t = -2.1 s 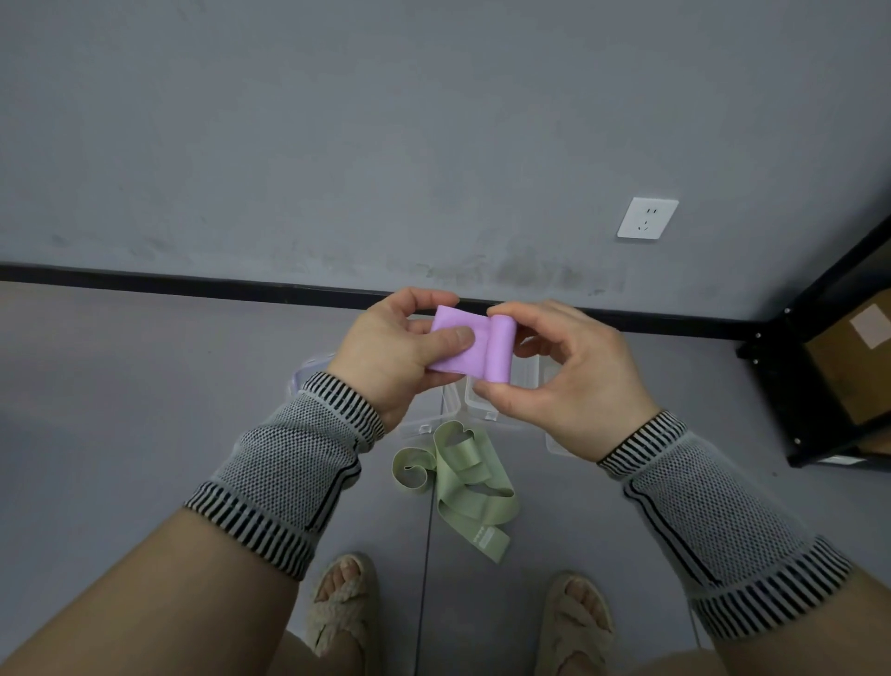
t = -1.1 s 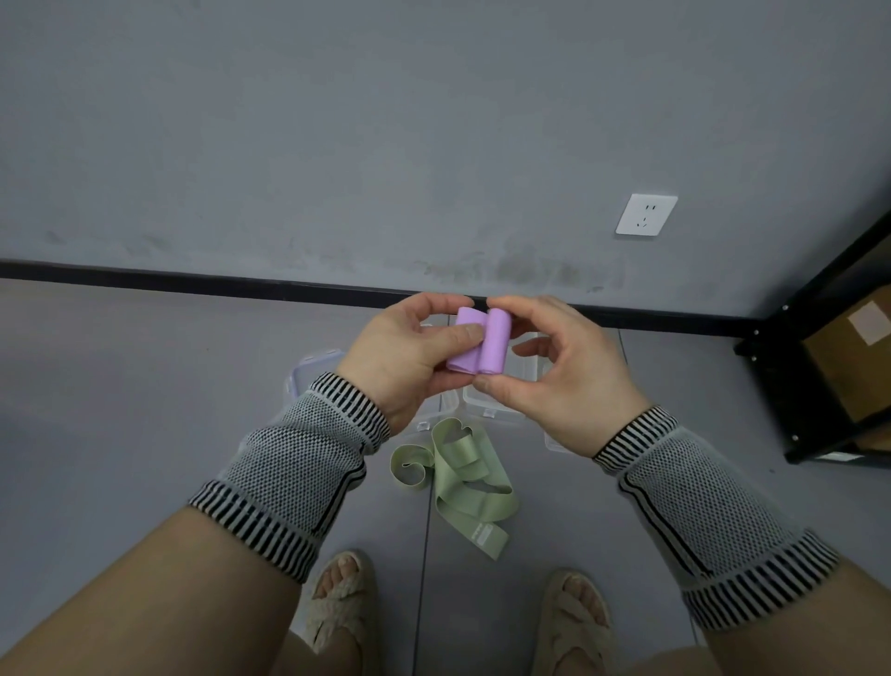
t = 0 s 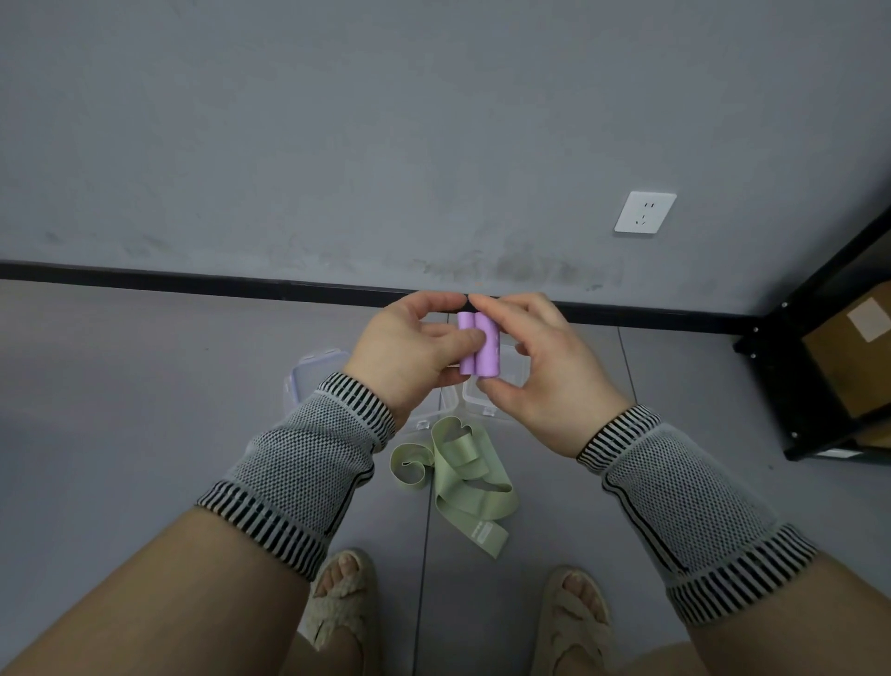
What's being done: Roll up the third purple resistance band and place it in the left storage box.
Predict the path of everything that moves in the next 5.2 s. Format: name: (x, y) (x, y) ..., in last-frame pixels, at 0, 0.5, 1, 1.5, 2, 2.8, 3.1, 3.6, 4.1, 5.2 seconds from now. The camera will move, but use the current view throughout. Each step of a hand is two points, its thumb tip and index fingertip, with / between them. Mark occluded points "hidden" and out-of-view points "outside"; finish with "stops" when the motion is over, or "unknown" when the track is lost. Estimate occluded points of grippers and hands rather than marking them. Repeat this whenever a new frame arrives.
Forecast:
purple resistance band: (482, 344) (477, 341) (485, 347) (483, 320) (485, 318) (442, 290) (407, 304) (394, 356) (391, 358) (395, 365)
left hand: (484, 334)/(473, 303) (458, 330)/(458, 299) (478, 317)/(465, 301) (467, 318)/(464, 306) (464, 318)/(460, 314) (421, 292)/(424, 273) (386, 314)/(384, 293) (381, 361)/(379, 346) (385, 375)/(374, 350) (384, 377)/(374, 353)
right hand: (474, 373)/(468, 291) (466, 378)/(471, 296) (480, 376)/(464, 293) (500, 319)/(496, 308) (502, 317)/(506, 310) (462, 289)/(467, 276) (422, 300)/(427, 292) (402, 352)/(405, 351) (397, 352)/(399, 353) (400, 359)/(403, 361)

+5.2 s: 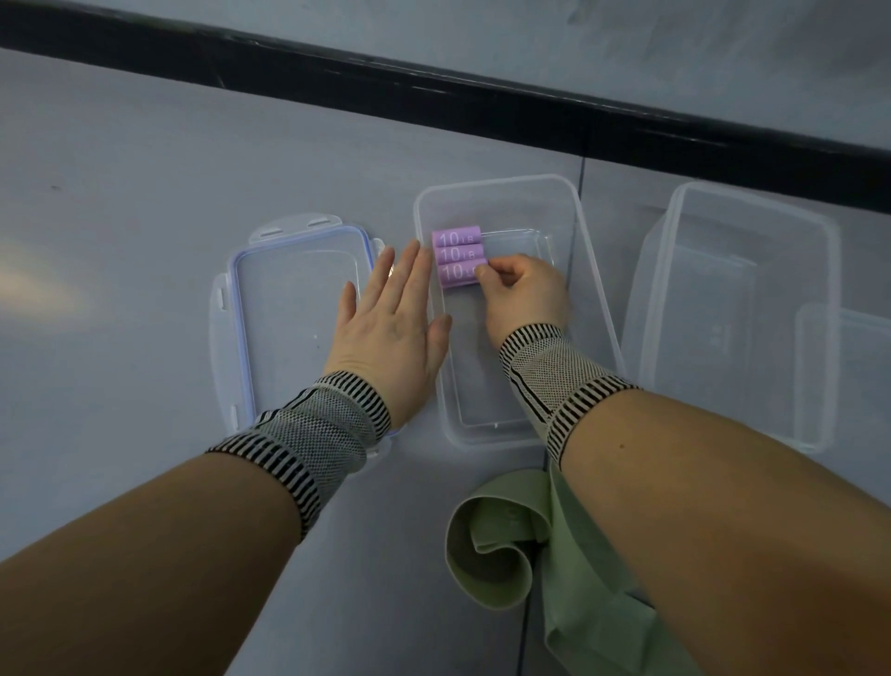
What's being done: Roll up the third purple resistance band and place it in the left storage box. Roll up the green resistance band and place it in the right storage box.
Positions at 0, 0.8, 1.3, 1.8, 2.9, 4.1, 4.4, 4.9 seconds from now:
left hand: (442, 312)/(420, 244) (440, 312)/(419, 244) (443, 312)/(421, 243) (442, 313)/(421, 243) (441, 313)/(420, 244) (639, 523)/(575, 388) (581, 585)/(568, 474) (615, 591)/(597, 575)
right hand: (475, 260)/(480, 263) (460, 274)/(484, 266) (461, 275)/(480, 262) (460, 274)/(479, 259) (457, 275)/(475, 265) (670, 506)/(702, 396) (683, 588)/(704, 510) (690, 654)/(699, 625)

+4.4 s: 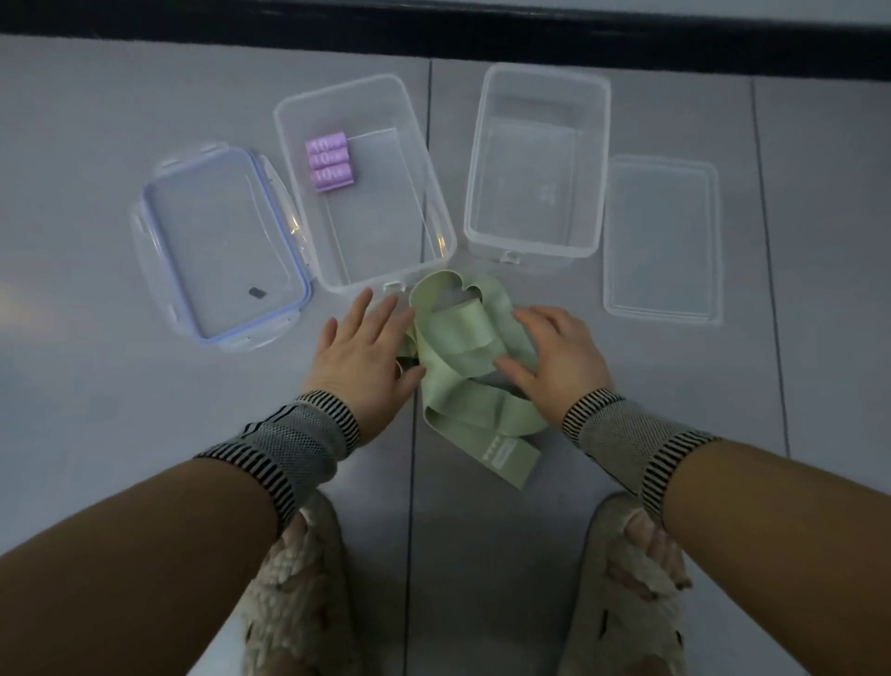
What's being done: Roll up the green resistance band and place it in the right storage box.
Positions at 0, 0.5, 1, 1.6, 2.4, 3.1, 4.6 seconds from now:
green resistance band: (466, 348) (466, 348) (504, 300) hidden hidden hidden hidden
left hand: (423, 362)/(410, 295) (450, 364)/(444, 361) (492, 227)/(480, 230) unknown
right hand: (498, 356)/(517, 310) (515, 403)/(528, 390) (522, 272)/(523, 216) unknown

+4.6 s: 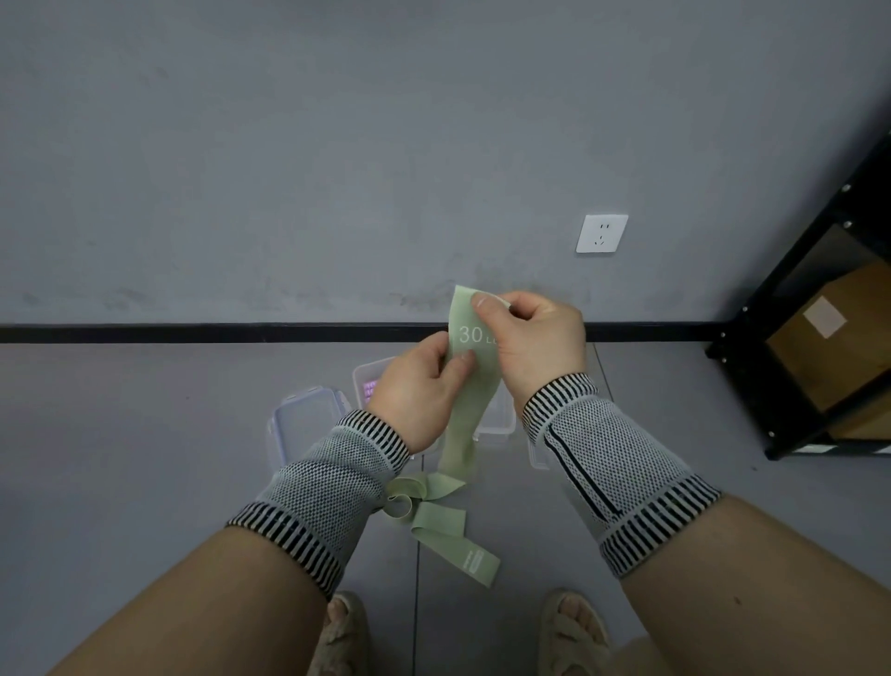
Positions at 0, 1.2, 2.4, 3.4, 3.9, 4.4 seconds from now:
green resistance band: (473, 374) (453, 379) (464, 361) (464, 361) (475, 367) (473, 359)
left hand: (468, 346)/(474, 348) (454, 356)/(434, 355) (445, 356)/(447, 344) (448, 356)/(442, 344) (456, 360)/(464, 350) (453, 357)/(449, 360)
right hand: (475, 294)/(479, 319) (499, 290)/(506, 305) (534, 276)/(538, 293) (540, 277)/(542, 295) stops

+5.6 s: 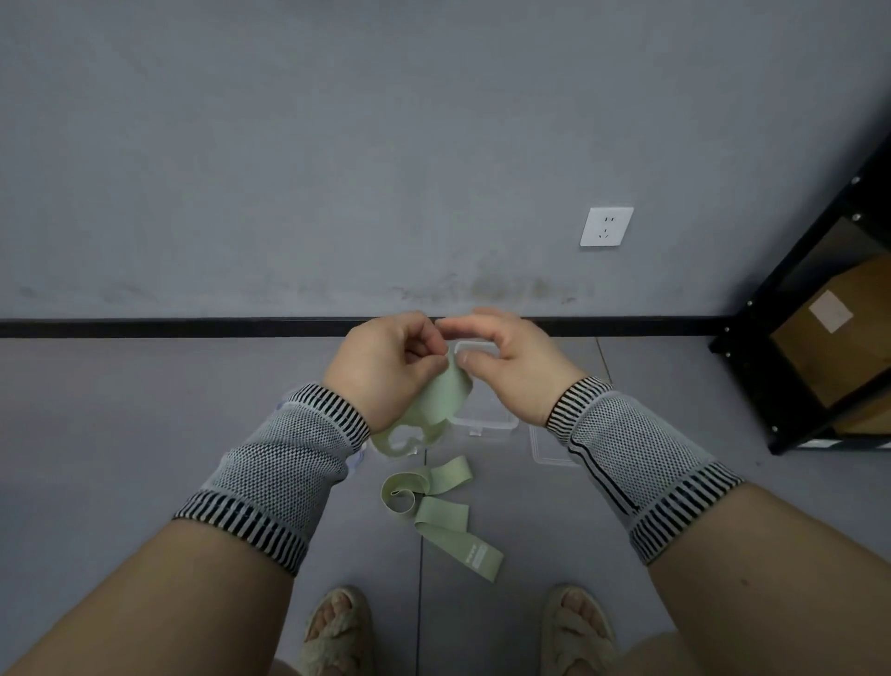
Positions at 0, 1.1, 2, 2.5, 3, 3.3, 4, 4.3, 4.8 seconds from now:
green resistance band: (440, 396) (446, 348) (449, 344) (446, 346) (455, 343) (435, 371) (462, 356) (462, 332) (465, 333)
left hand: (444, 357)/(443, 357) (410, 347)/(407, 336) (424, 341)/(419, 334) (418, 339)/(408, 342) (424, 330)/(422, 322) (436, 336)/(432, 327) (443, 333)/(410, 322) (421, 317)/(419, 330) (422, 312)/(435, 307)
right hand: (456, 354)/(431, 325) (498, 312)/(493, 324) (519, 307)/(514, 315) (518, 310)/(516, 317) (511, 324)/(504, 326) (439, 344)/(414, 310) (475, 304)/(473, 316) (487, 308)/(485, 318) (499, 304)/(492, 314)

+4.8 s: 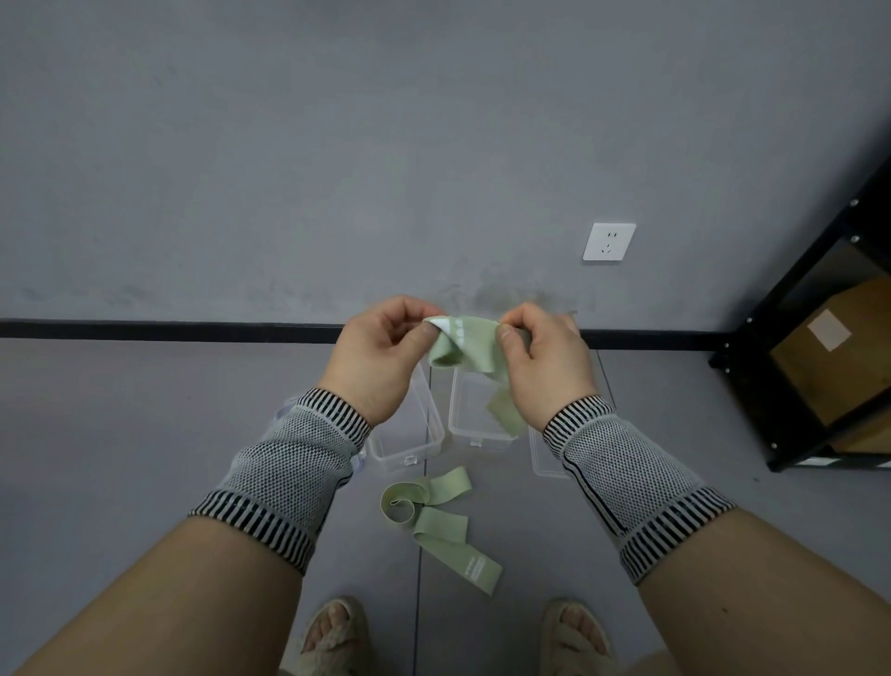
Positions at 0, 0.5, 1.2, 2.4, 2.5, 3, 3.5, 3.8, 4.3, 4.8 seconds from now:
green resistance band: (473, 347) (493, 343) (473, 343) (479, 334) (478, 334) (485, 349) (476, 362) (473, 346) (480, 345) (444, 387)
left hand: (432, 325)/(445, 321) (438, 344)/(462, 337) (396, 317)/(409, 313) (422, 306)/(407, 274) (424, 308)/(416, 280) (420, 304)/(423, 289) (389, 348)/(399, 355) (421, 336)/(415, 307) (407, 312)/(404, 309) (460, 322)/(463, 330)
right hand: (507, 319)/(500, 328) (530, 312)/(523, 317) (503, 320)/(499, 325) (509, 321)/(507, 327) (509, 320)/(507, 328) (509, 328)/(509, 341) (511, 336)/(512, 346) (510, 334)/(511, 348) (516, 336)/(517, 350) (459, 358)/(469, 337)

